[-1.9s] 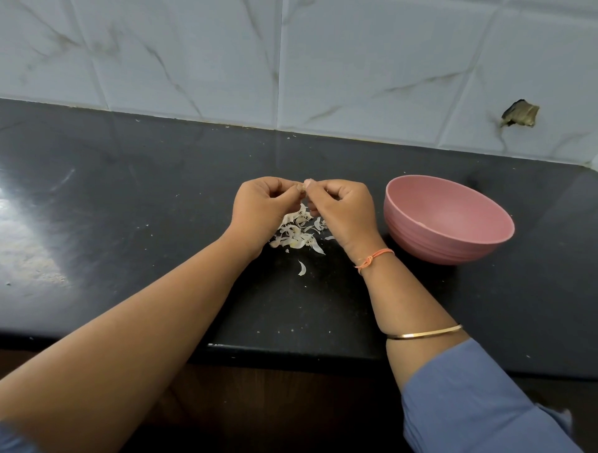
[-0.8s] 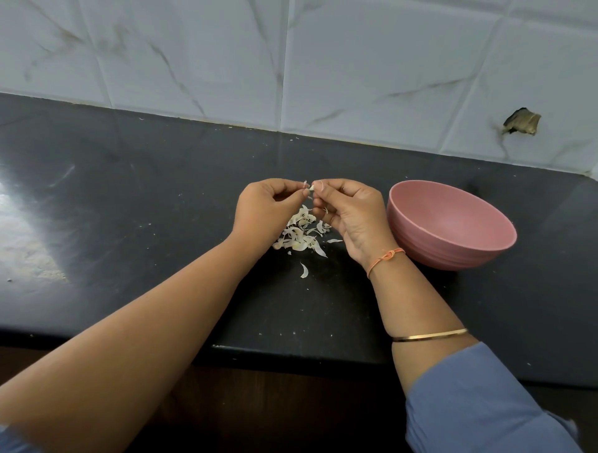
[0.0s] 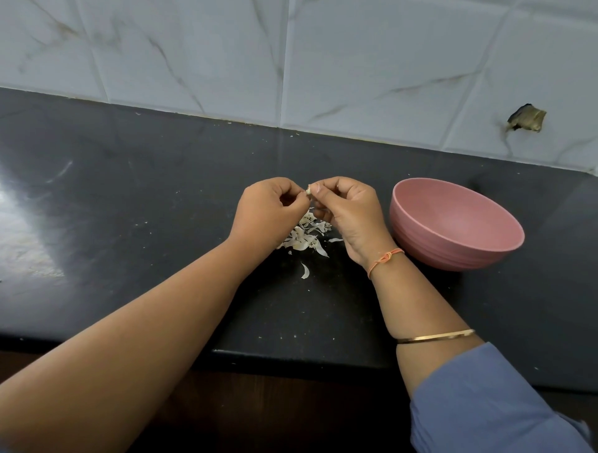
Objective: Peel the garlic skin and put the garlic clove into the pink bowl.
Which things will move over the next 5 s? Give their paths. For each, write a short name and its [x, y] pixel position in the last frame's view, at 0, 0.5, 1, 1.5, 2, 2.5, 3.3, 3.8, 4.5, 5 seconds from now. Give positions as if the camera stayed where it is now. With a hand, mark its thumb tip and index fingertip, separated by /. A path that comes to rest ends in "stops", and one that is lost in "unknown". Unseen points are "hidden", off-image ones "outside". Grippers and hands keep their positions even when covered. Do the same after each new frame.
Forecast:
small garlic clove: [309, 191] [312, 197] [313, 192] [317, 189] [320, 187] [322, 195] [319, 187] [311, 193] [322, 192] [330, 192]
left hand: [307, 190]/[306, 205] [306, 197]/[299, 209] [287, 180]/[285, 193] [295, 178]/[286, 202] [295, 178]/[286, 200] [295, 175]/[285, 201] [311, 184]/[314, 194] [292, 181]/[283, 206] [293, 179]/[283, 203] [292, 177]/[284, 201]
right hand: [311, 188]/[309, 190] [316, 194]/[313, 199] [320, 189]/[315, 194] [311, 194]/[316, 184] [319, 191]/[317, 190] [332, 177]/[311, 193] [310, 192]/[319, 187] [315, 188]/[317, 188] [320, 185]/[311, 189] [331, 200]/[312, 179]

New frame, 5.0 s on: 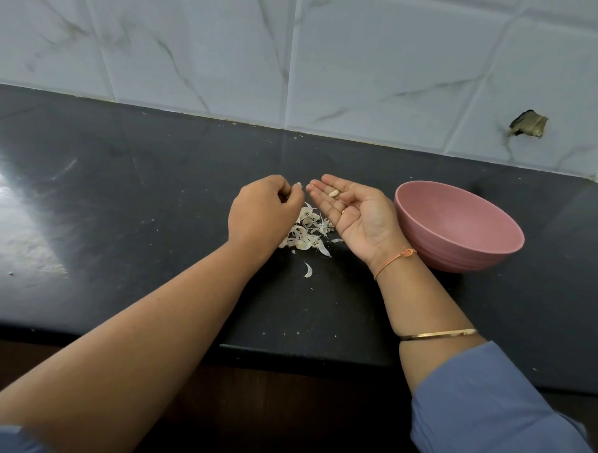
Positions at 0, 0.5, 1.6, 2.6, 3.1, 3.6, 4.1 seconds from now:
left hand: [297, 178]/[289, 201] [295, 178]/[287, 202] [291, 182]/[292, 187] [288, 181]/[291, 180] [301, 195]/[309, 190] [315, 196]/[311, 200] [300, 188]/[299, 194]
right hand: [335, 201]/[316, 180] [320, 192]/[319, 179] [420, 159]/[402, 154] [311, 214]/[308, 215] [319, 201]/[317, 193] [315, 196]/[310, 185] [326, 195]/[319, 197]

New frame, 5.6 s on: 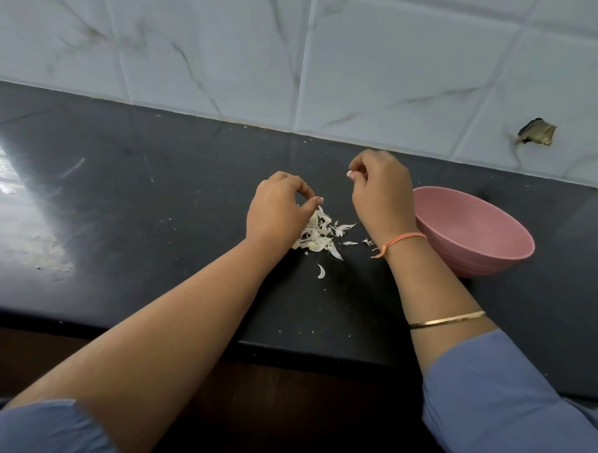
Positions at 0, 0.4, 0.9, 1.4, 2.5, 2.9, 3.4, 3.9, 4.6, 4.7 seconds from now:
small garlic clove: [350, 175] [337, 200] [331, 197] [329, 204] [329, 198] [328, 202] [332, 195] [331, 193] [329, 194] [332, 188]
left hand: [321, 192]/[312, 197] [305, 193]/[317, 185] [325, 196]/[331, 198] [323, 200]/[327, 206] [323, 196]/[329, 198] [323, 198]/[325, 205] [317, 180]/[318, 205] [329, 191]/[332, 193] [322, 193]/[326, 198] [320, 192]/[324, 197]
right hand: [360, 167]/[353, 167] [344, 196]/[337, 196] [334, 196]/[334, 193] [328, 203]/[328, 200] [329, 201]/[332, 200] [330, 206]/[330, 203] [331, 197]/[331, 192] [332, 195]/[330, 189] [330, 195]/[328, 191] [331, 191]/[331, 185]

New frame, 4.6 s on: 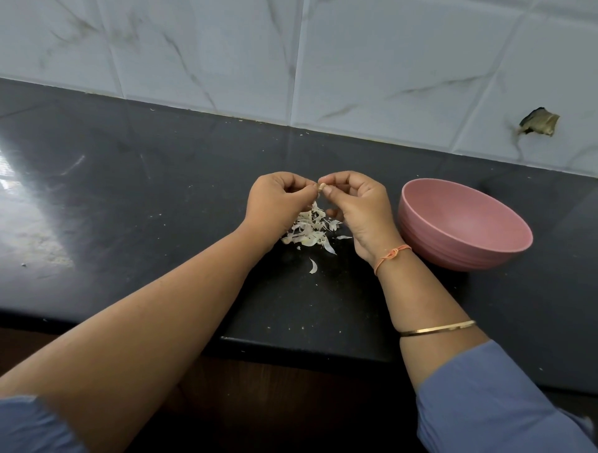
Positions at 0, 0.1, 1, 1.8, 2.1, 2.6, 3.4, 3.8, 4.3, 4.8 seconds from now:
left hand: [314, 187]/[319, 191] [312, 185]/[316, 191] [312, 184]/[316, 189] [317, 187]/[324, 183] [313, 189]/[318, 190] [318, 189]/[322, 190] [318, 196]/[313, 209] [316, 192]/[313, 204] [303, 170]/[292, 202] [320, 187]/[323, 189]
right hand: [323, 188]/[320, 184] [324, 184]/[323, 178] [321, 188]/[317, 181] [320, 192]/[322, 186] [321, 193]/[328, 182] [322, 192]/[336, 182] [329, 194]/[331, 187] [321, 194]/[327, 180] [323, 190]/[330, 172] [320, 193]/[329, 172]

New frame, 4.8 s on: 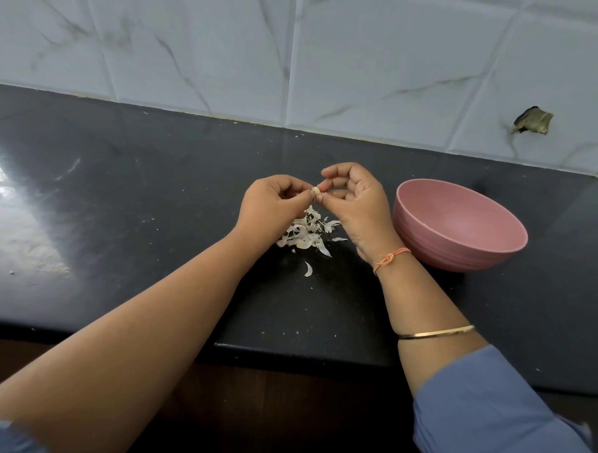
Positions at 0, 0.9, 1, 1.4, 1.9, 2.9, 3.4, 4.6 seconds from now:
left hand: [314, 189]/[317, 192] [317, 189]/[304, 163] [315, 191]/[300, 167] [314, 192]/[302, 172] [313, 194]/[297, 177] [307, 180]/[313, 187] [315, 183]/[317, 186] [310, 183]/[312, 190]

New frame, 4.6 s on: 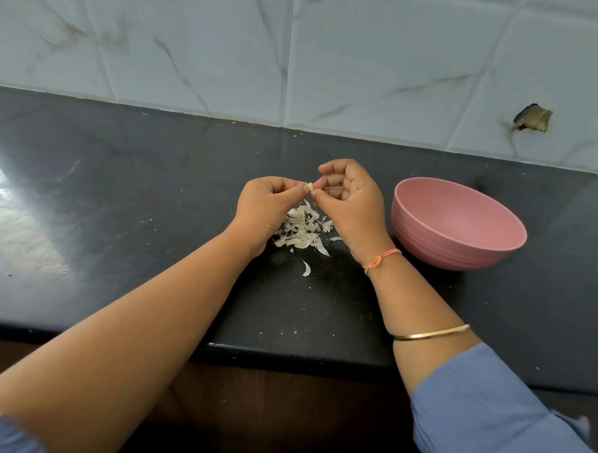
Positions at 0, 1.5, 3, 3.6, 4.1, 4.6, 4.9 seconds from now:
small garlic clove: [310, 187] [317, 186] hidden [321, 196] hidden hidden hidden
left hand: [307, 183]/[310, 190] [318, 189]/[299, 179] [281, 188]/[290, 180] [279, 188]/[290, 178] [278, 184]/[288, 179] [272, 190]/[282, 180] [273, 187]/[282, 180]
right hand: [311, 190]/[319, 170] [311, 190]/[324, 178] [320, 186]/[321, 194] [324, 182]/[312, 193] [327, 175]/[329, 203] [312, 184]/[308, 183] [404, 155]/[395, 162]

